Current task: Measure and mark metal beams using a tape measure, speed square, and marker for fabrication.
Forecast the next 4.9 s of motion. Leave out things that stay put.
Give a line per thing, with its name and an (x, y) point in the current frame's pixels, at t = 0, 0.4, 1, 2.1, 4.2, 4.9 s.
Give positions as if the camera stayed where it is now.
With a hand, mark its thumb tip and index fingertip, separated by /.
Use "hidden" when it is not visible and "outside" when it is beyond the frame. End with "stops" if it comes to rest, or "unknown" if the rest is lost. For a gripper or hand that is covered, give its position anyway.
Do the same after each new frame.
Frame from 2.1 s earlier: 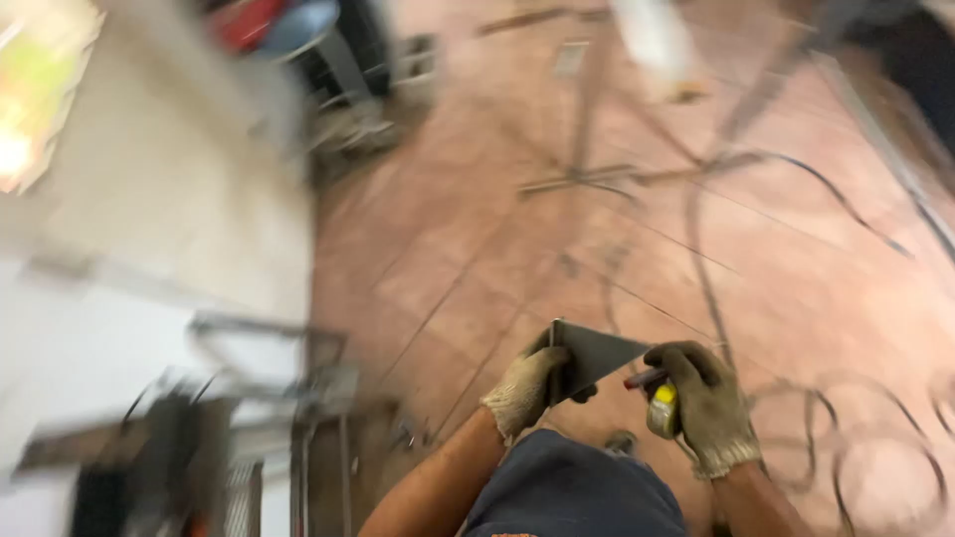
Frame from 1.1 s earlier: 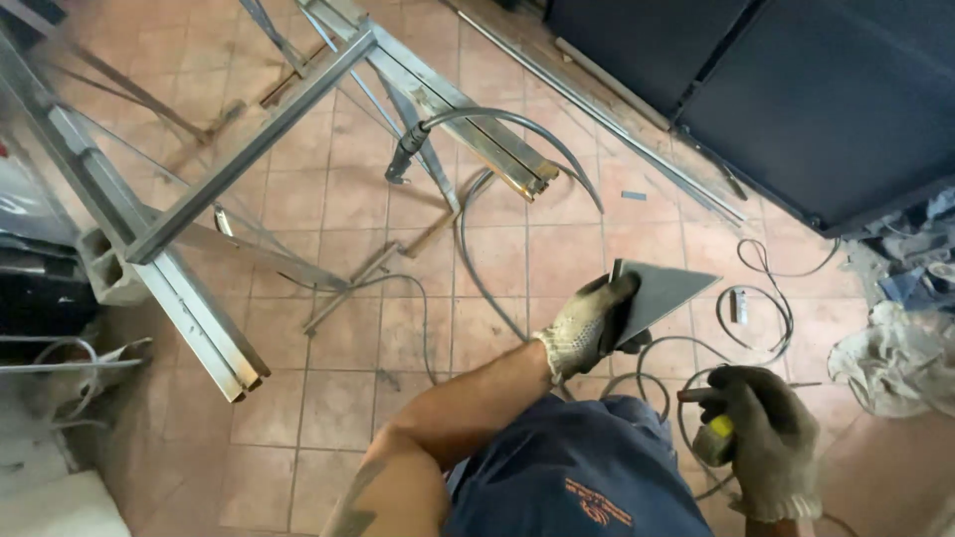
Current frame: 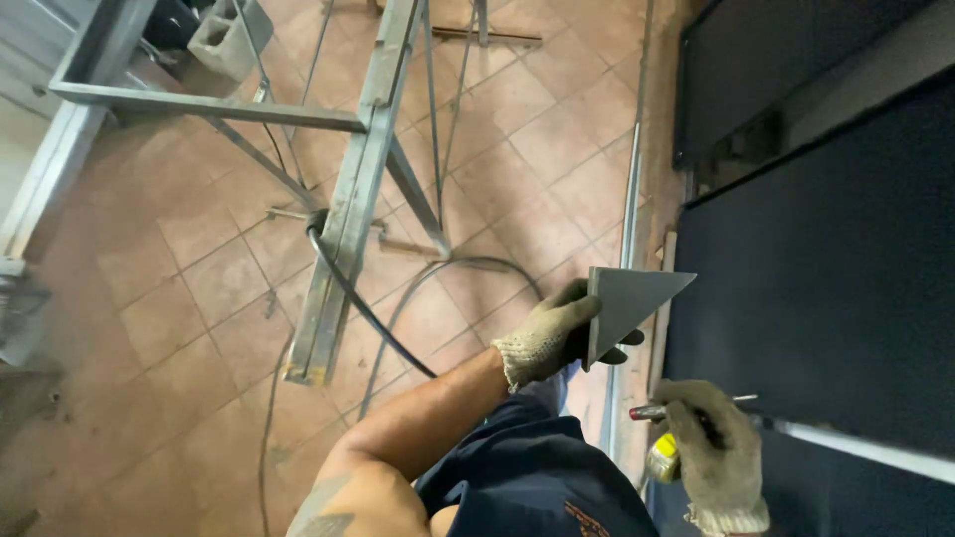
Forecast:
triangular metal speed square: (627, 303) (723, 12) outside outside outside outside
yellow tape measure: (664, 456) (792, 191) outside outside outside outside
red-capped marker: (671, 409) (799, 156) outside outside outside outside
long light-gray steel bar: (397, 30) (397, 30) (397, 30) (397, 30) (446, 34) outside
left hand: (598, 301)/(615, 290) (691, 68)/(689, 67) outside outside outside outside
right hand: (675, 401)/(660, 395) (805, 143)/(785, 147) outside outside outside outside

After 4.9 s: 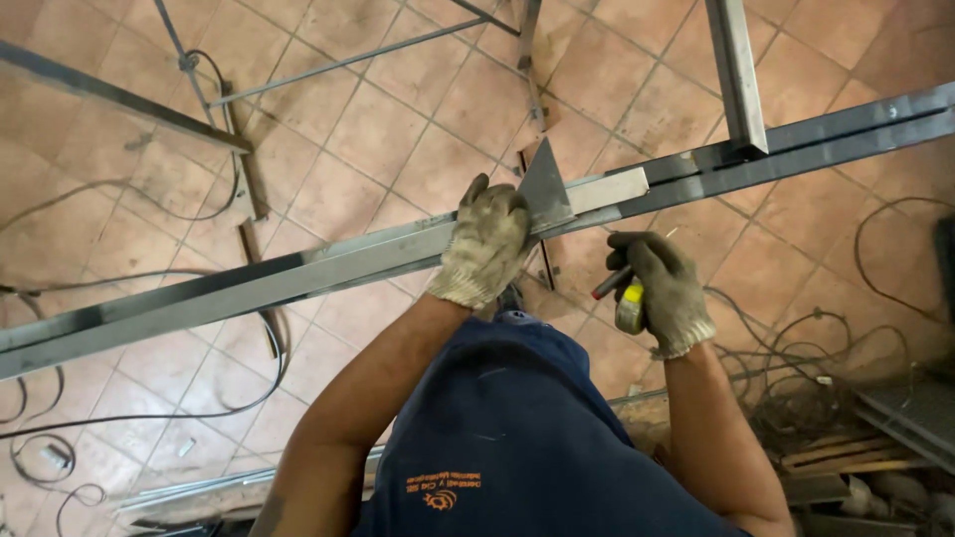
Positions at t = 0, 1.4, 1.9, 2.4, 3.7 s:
triangular metal speed square: (546, 194) (453, 283) hidden hidden hidden
yellow tape measure: (631, 307) (299, 324) (149, 453) (77, 436) outside
long light-gray steel bar: (254, 292) (231, 290) stops
left hand: (549, 240)/(544, 220) (288, 352)/(278, 314) (102, 472)/(115, 462) outside outside
right hand: (625, 240)/(607, 236) (325, 358)/(287, 273) (183, 448)/(122, 426) (149, 379)/(159, 359) outside

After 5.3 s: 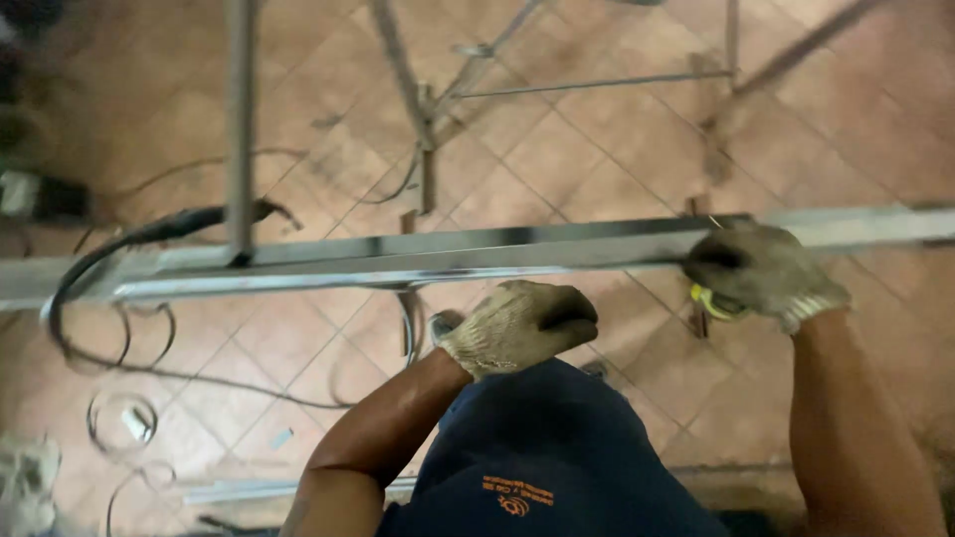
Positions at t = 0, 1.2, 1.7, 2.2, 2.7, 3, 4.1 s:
yellow tape measure: (716, 298) outside outside outside stops
red-capped marker: (707, 239) outside outside outside outside outside outside
left hand: (591, 328)/(590, 325) outside outside outside outside outside outside
right hand: (690, 267)/(696, 254) outside outside outside outside outside outside

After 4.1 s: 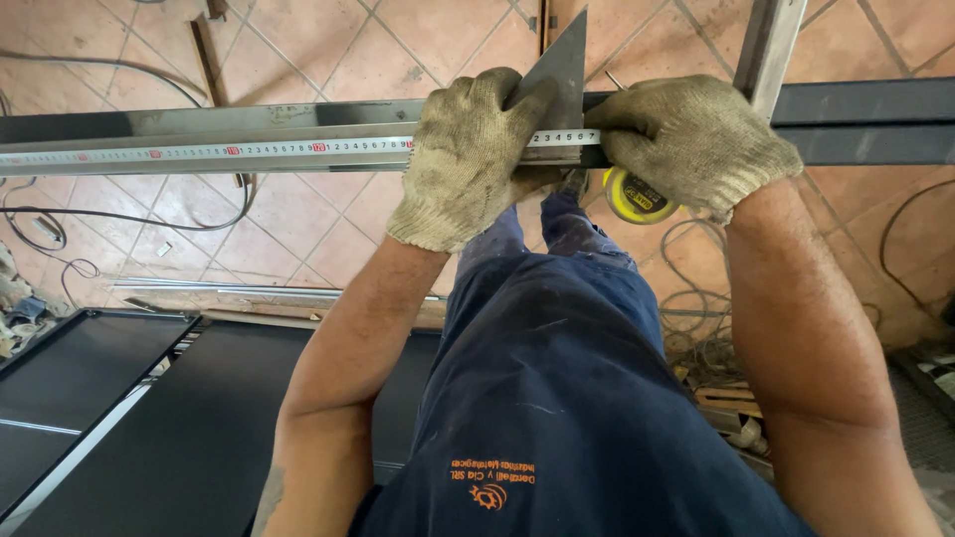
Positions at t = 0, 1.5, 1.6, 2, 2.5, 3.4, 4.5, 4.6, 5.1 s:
yellow tape measure: (640, 194) (642, 194) (641, 193) (642, 193) (642, 194) (414, 286) (384, 296) (385, 327) (771, 211)
red-capped marker: (618, 85) (620, 85) (618, 85) (620, 84) (625, 82) hidden (351, 235) (387, 242) hidden
left hand: (557, 183)/(545, 91) (561, 179)/(552, 89) (560, 180)/(552, 90) (564, 179)/(554, 89) (565, 176)/(552, 90) outside/(12, 226) (189, 234)/(228, 234) (269, 265)/(300, 263) (523, 269)/(521, 240)
right hand: (615, 137)/(580, 118) (613, 137)/(581, 118) (614, 138)/(580, 116) (614, 135)/(582, 119) (620, 139)/(585, 120) (357, 260)/(354, 237) (334, 274)/(337, 255) (369, 278)/(373, 256) (842, 171)/(844, 142)

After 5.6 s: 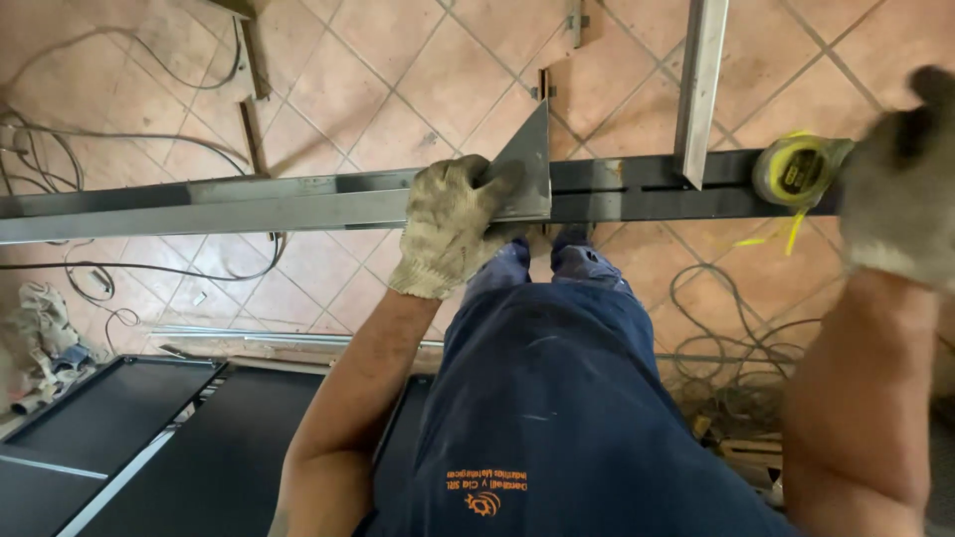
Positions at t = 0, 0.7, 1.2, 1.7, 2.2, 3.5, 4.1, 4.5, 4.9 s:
triangular metal speed square: (524, 169) (529, 172) (530, 172) (529, 171) (532, 173) (526, 172) (532, 174) (532, 172) (519, 189)
red-capped marker: hidden (601, 324) (638, 239) (591, 232) (586, 229) (596, 270) (595, 238) (604, 296) (633, 309)
left hand: (526, 230)/(516, 167) (510, 224)/(506, 190) (519, 224)/(507, 184) (514, 213)/(496, 182) (515, 227)/(503, 191) (517, 220)/(505, 186) (511, 227)/(504, 192) (514, 226)/(512, 191) (513, 248)/(507, 192)
right hand: (891, 113)/(900, 81) (591, 330)/(571, 277) (607, 219)/(585, 196) (562, 225)/(560, 205) (546, 213)/(565, 191) (574, 252)/(569, 232) (565, 223)/(570, 210) (565, 286)/(562, 266) (588, 283)/(585, 263)

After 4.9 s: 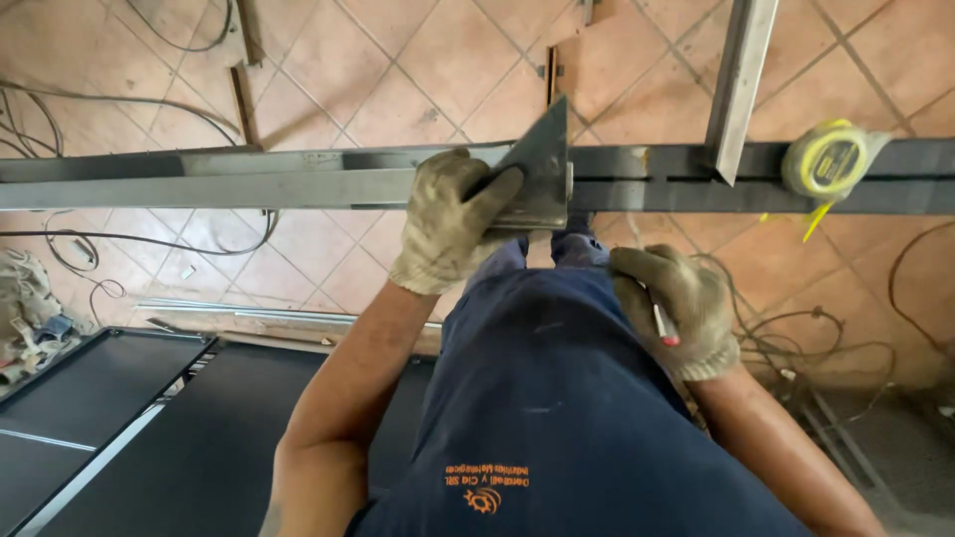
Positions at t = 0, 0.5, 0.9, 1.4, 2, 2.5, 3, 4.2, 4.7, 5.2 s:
triangular metal speed square: (539, 173) (576, 291) (645, 274) (658, 284) (589, 229) (532, 225) (496, 197) (521, 217) (529, 216) (528, 240)
red-capped marker: (655, 303) (645, 322) (687, 328) (696, 335) (607, 296) (586, 292) (590, 235) (565, 239) (565, 237) (559, 244)
long light-gray steel bar: (157, 191) (157, 191) (139, 196) (141, 194) (145, 187) (145, 187) (157, 169) (197, 187) (198, 179) (172, 191)
left hand: (532, 235)/(528, 176) (497, 255)/(485, 203) (461, 216)/(461, 174) (469, 223)/(453, 175) (539, 225)/(533, 157) (554, 189)/(575, 142) (545, 157)/(558, 145) (544, 210)/(560, 184) (557, 211)/(573, 183) (545, 234)/(564, 203)
right hand: (608, 275)/(608, 254) (606, 327)/(601, 287) (637, 287)/(660, 287) (659, 302)/(683, 294) (559, 279)/(586, 263) (528, 293)/(561, 247) (556, 218)/(603, 193) (548, 223)/(558, 213) (558, 201)/(549, 212) (529, 212)/(524, 206)

